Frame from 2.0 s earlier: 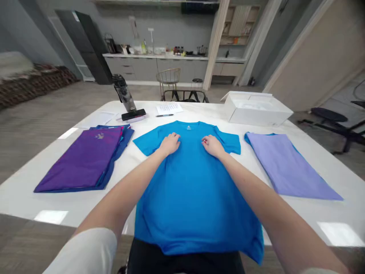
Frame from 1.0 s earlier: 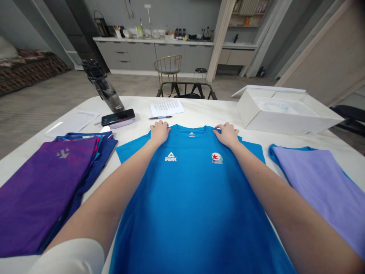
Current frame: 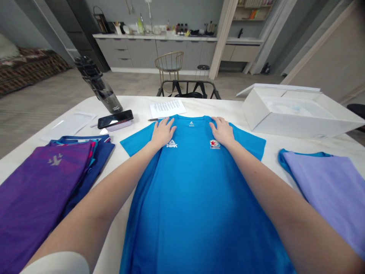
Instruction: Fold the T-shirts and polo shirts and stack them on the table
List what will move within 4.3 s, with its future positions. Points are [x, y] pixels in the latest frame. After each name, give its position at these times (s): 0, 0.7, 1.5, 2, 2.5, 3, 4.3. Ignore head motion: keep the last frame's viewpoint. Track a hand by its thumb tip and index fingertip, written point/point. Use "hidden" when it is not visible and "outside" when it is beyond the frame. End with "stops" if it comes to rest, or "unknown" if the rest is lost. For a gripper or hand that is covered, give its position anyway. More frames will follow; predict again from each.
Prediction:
bright blue T-shirt: [194, 177] [197, 183] [198, 182] [198, 185] [197, 192] [205, 228] [204, 267]
left hand: [175, 126]/[174, 119] [147, 135]/[143, 130] [147, 135]/[142, 128] [151, 136]/[148, 128] [185, 196]/[183, 175] outside/[202, 267] outside
right hand: [211, 122]/[212, 118] [244, 136]/[244, 134] [240, 138]/[256, 134] [238, 139]/[246, 132] [204, 188]/[204, 170] outside/[205, 267] outside

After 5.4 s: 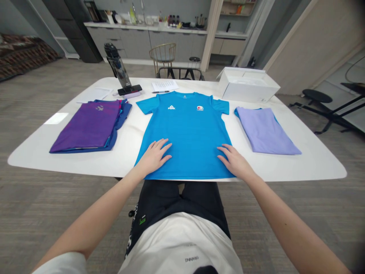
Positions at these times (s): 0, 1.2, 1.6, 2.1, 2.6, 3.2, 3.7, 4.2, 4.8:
bright blue T-shirt: [186, 128] [188, 131] [186, 132] [185, 134] [189, 135] [188, 134] [190, 126] [184, 132] [182, 134]
right hand: [220, 157]/[218, 149] [200, 119]/[202, 113] [191, 103]/[194, 101] [191, 98]/[196, 96] [225, 100]/[223, 101] [233, 101]/[231, 102] [211, 81]/[212, 84] [200, 94]/[197, 92] [200, 93]/[199, 93]

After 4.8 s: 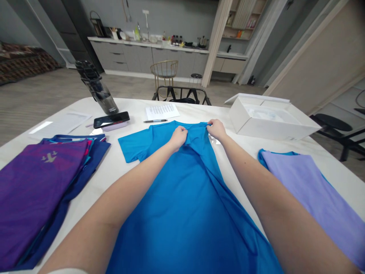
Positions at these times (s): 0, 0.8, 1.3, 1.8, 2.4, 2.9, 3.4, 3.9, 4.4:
bright blue T-shirt: [182, 184] [183, 188] [180, 191] [178, 187] [177, 184] [180, 189] [176, 199] [175, 203] [179, 260]
right hand: [209, 127]/[206, 125] [189, 151]/[189, 146] [180, 158]/[178, 156] [199, 128]/[198, 125] [203, 126]/[204, 123] [193, 168]/[194, 164] [227, 212]/[225, 205] [260, 265]/[254, 251] outside

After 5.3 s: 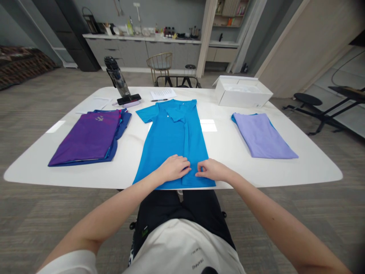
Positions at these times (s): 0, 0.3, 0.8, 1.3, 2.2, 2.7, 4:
left hand: [190, 168]/[187, 169] [187, 150]/[186, 148] [173, 112]/[173, 111] [171, 106]/[171, 106] [140, 108]/[142, 109] [143, 101]/[144, 102] [172, 95]/[172, 96]
right hand: [196, 175]/[200, 173] [190, 145]/[191, 145] [190, 112]/[190, 112] [193, 104]/[193, 105] [155, 105]/[153, 104] [154, 102]/[154, 103] [186, 100]/[190, 100]

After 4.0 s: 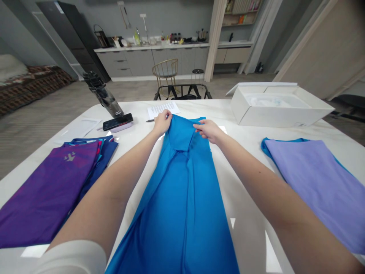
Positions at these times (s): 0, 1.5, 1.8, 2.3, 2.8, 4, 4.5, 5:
bright blue T-shirt: [182, 174] [184, 198] [183, 203] [184, 214] [184, 229] [189, 223] [189, 218] [189, 218]
left hand: [171, 115]/[172, 117] [145, 218]/[147, 211] [139, 241]/[141, 233] [144, 268]/[149, 253] outside outside outside outside
right hand: [191, 125]/[197, 124] [168, 194]/[162, 190] [165, 198]/[163, 195] [161, 234]/[159, 226] [174, 260]/[170, 250] outside outside outside

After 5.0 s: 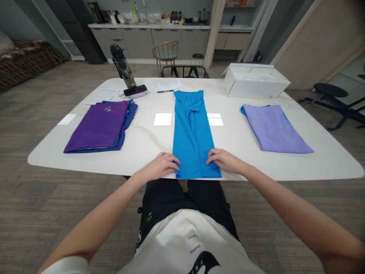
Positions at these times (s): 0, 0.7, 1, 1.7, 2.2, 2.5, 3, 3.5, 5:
bright blue T-shirt: [193, 129] [192, 127] [193, 116] [191, 112] [191, 109] [191, 104] [191, 109] [191, 109] [190, 105]
left hand: [176, 171]/[179, 173] [179, 162]/[182, 164] [180, 123]/[180, 125] [183, 104]/[183, 105] [181, 95]/[185, 96] [181, 85]/[182, 86] [180, 90]/[181, 84] [190, 96]/[187, 93] [191, 112]/[189, 107]
right hand: [211, 160]/[206, 166] [216, 160]/[215, 163] [213, 126]/[213, 129] [204, 108]/[205, 111] [201, 97]/[203, 100] [202, 87]/[203, 88] [200, 92]/[202, 90] [193, 94]/[196, 92] [193, 112]/[195, 107]

